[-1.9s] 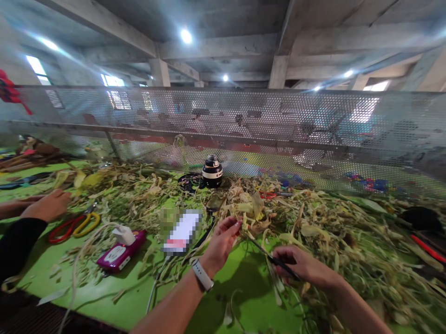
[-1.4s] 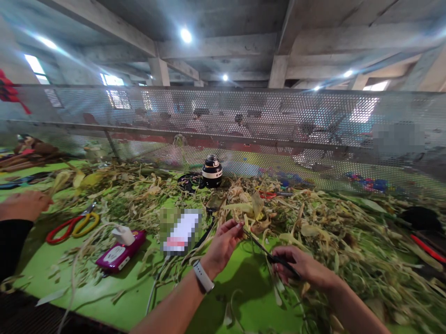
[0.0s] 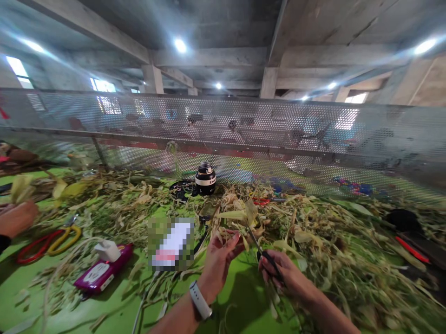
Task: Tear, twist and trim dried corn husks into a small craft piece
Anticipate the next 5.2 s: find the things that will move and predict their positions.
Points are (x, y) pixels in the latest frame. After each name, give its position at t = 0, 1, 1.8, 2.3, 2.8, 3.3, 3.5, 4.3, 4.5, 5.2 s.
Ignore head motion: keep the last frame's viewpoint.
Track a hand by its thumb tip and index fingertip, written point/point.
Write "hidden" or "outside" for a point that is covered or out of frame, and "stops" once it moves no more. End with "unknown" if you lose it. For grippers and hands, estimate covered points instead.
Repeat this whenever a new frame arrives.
black-handled scissors: (266, 257) (264, 257) (279, 238) (271, 260) (273, 264) (271, 264) (269, 263) (272, 259) (273, 265) (271, 272)
left hand: (239, 238)/(235, 235) (240, 238)/(235, 234) (232, 232)/(230, 231) (235, 234)/(232, 233) (238, 237)/(236, 236) (239, 237)/(237, 236) (239, 237)/(235, 231) (239, 235)/(237, 227) (237, 235)/(234, 224) (241, 243)/(241, 233)
right hand: (259, 257)/(262, 271) (257, 256)/(267, 270) (279, 246)/(287, 250) (265, 265)/(274, 269) (265, 268)/(273, 270) (262, 270)/(272, 272) (261, 269)/(272, 270) (276, 271)/(275, 277) (277, 272)/(278, 281) (270, 283)/(278, 284)

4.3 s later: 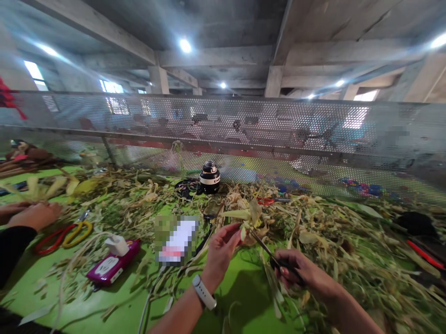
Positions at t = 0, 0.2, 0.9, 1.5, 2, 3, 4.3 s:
black-handled scissors: (276, 259) (278, 265) (275, 271) (272, 271) (274, 273) (258, 272) (258, 279)
small twisted corn husk piece: (244, 231) (244, 233) (250, 239) (250, 240) (251, 242) (249, 241) (248, 244)
left hand: (243, 233)/(241, 226) (241, 233)/(238, 223) (245, 241)/(245, 232) (246, 243)/(247, 234) (247, 243)/(247, 234) (248, 240)/(245, 243) (249, 243)/(244, 243)
right hand: (280, 270)/(279, 277) (281, 272)/(282, 281) (275, 283)/(282, 284) (272, 284)/(281, 284) (272, 288)/(281, 283) (260, 285)/(262, 276) (273, 255)/(279, 265)

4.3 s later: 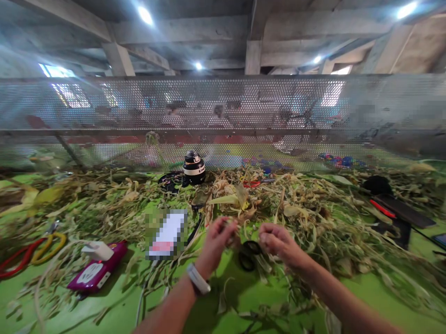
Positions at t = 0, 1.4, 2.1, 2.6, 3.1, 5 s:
small twisted corn husk piece: (236, 225) (272, 208) hidden hidden hidden hidden
left hand: (238, 225)/(233, 226) (255, 257)/(252, 248) (251, 251)/(249, 246) (250, 250)/(249, 245) (251, 251)/(250, 247) (240, 213)/(241, 203)
right hand: (260, 232)/(266, 240) (271, 207)/(279, 219) (264, 163)/(260, 169) (290, 215)/(291, 217) (303, 212)/(307, 205) (236, 192)/(237, 190)

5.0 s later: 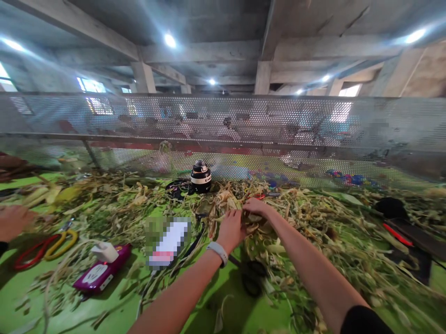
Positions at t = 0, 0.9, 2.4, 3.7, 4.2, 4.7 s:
pale corn husk leaf: hidden hidden (267, 215) (251, 245) (246, 228) (254, 253)
left hand: (242, 226)/(244, 216) (245, 220)/(238, 218) (254, 221)/(251, 207) (244, 238)/(246, 246) (237, 231)/(234, 238) (240, 237)/(239, 239)
right hand: (239, 204)/(240, 202) (254, 214)/(253, 206) (264, 210)/(260, 221) (248, 232)/(248, 233) (262, 224)/(258, 218) (246, 235)/(249, 244)

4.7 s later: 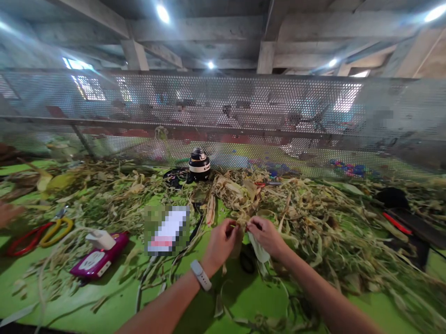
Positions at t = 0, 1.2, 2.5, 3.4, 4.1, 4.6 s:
pale corn husk leaf: (255, 241) (249, 233) (251, 241) (252, 225) (242, 216) (241, 227)
left hand: (240, 226)/(240, 228) (239, 223)/(236, 232) (248, 230)/(237, 239) (233, 219)/(226, 221) (247, 229)/(240, 235) (244, 228)/(240, 232)
right hand: (247, 223)/(250, 233) (246, 222)/(250, 231) (241, 224)/(244, 227) (253, 214)/(252, 205) (245, 221)/(249, 225) (244, 227)/(247, 229)

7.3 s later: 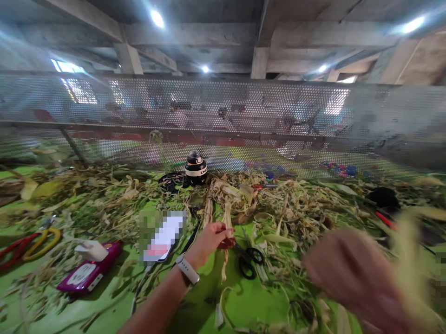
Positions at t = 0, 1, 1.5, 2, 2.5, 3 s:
pale corn husk leaf: hidden (245, 221) (244, 225) (250, 225) (223, 213) (246, 234)
left hand: (235, 231)/(232, 234) (242, 243)/(245, 225) (242, 246)/(245, 238) unknown

